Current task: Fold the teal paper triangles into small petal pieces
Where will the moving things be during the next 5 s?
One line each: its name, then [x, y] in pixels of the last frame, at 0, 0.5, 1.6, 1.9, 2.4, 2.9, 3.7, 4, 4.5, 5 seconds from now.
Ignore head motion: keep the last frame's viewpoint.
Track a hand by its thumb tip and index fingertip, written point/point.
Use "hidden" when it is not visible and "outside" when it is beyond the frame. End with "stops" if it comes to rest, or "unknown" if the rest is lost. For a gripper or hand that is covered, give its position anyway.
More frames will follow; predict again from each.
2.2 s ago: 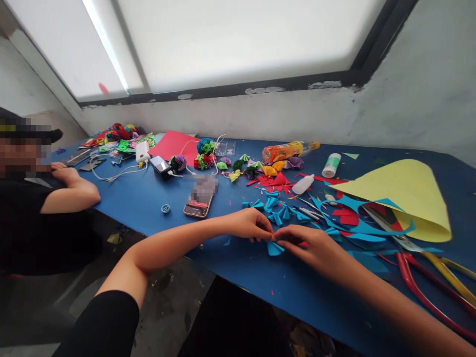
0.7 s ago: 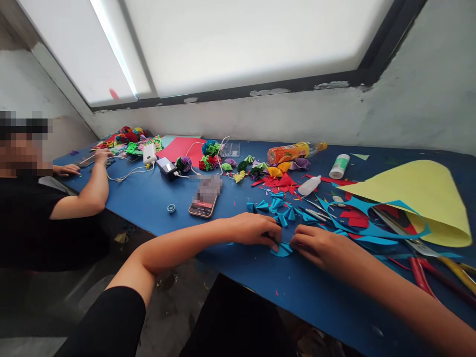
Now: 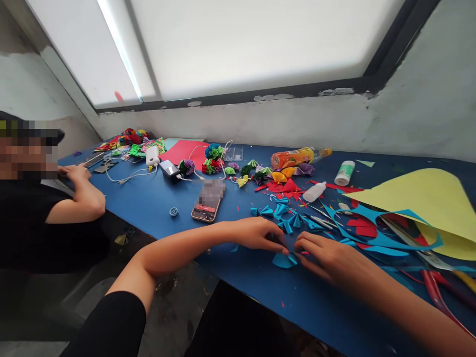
small teal paper piece: [285, 259] [285, 255] [295, 235] [294, 235] [295, 240] [297, 241] [298, 239] [295, 238] [294, 241] [289, 247]
left hand: [288, 255]/[284, 251] [287, 251]/[285, 250] [291, 241]/[293, 235] [291, 237]/[289, 237] [294, 243]/[290, 244] [298, 245]/[292, 247] [294, 246]/[302, 243] [294, 243]/[295, 244] [295, 246]/[291, 245] [288, 256]/[279, 250]
right hand: [298, 251]/[297, 255] [294, 248]/[292, 253] [300, 236]/[296, 238] [298, 237]/[295, 237] [299, 242]/[297, 244] [302, 244]/[297, 246] [306, 241]/[298, 241] [303, 241]/[296, 242] [302, 243]/[295, 245] [296, 248]/[292, 255]

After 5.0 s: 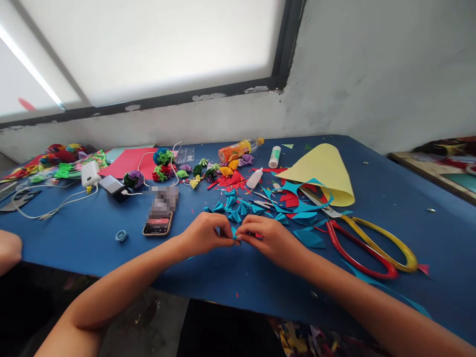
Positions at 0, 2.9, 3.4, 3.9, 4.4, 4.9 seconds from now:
small teal paper piece: [234, 234] [238, 235] [240, 233] [234, 222] stops
left hand: [235, 242]/[227, 239] [232, 230]/[236, 224] [233, 229]/[236, 224] [233, 215]/[234, 214] [232, 214]/[234, 217] [236, 227]/[235, 226]

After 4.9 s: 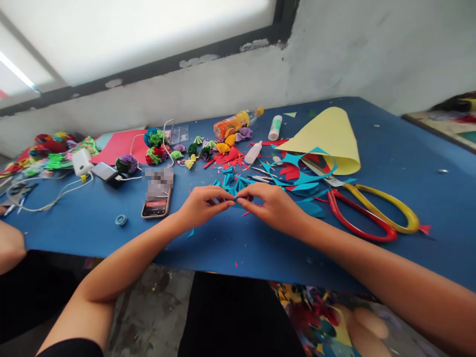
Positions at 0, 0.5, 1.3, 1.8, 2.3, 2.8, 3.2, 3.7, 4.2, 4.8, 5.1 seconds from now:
small teal paper piece: [234, 200] [235, 221] [235, 228] [234, 228] [237, 226] [235, 220] [235, 205] [235, 202] stops
left hand: [234, 203]/[234, 202] [235, 215]/[230, 221] [230, 220]/[228, 222] [228, 223]/[231, 226] [231, 226]/[214, 233] [236, 214]/[235, 216] [234, 204]/[235, 207] [234, 200]/[236, 203] [236, 200]/[238, 199] [236, 205]/[241, 199] [237, 204]/[236, 202]
right hand: [239, 200]/[236, 201] [235, 211]/[231, 210] [236, 219]/[237, 220] [242, 216]/[240, 222] [249, 214]/[249, 222] [239, 212]/[240, 212] [238, 203]/[235, 205] [238, 200]/[236, 200] [239, 200]/[236, 201] [245, 196]/[239, 198] [239, 198]/[236, 200]

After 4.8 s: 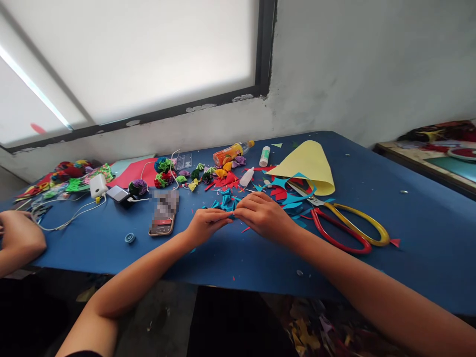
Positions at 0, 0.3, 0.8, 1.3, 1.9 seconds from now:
left hand: [231, 221]/[235, 217] [232, 221]/[231, 219] [236, 226]/[229, 226] [237, 226]/[229, 220] [234, 158]/[225, 153]
right hand: [237, 213]/[234, 215] [233, 215]/[231, 218] [232, 220]/[229, 225] [231, 219]/[229, 223] [240, 203]/[235, 206]

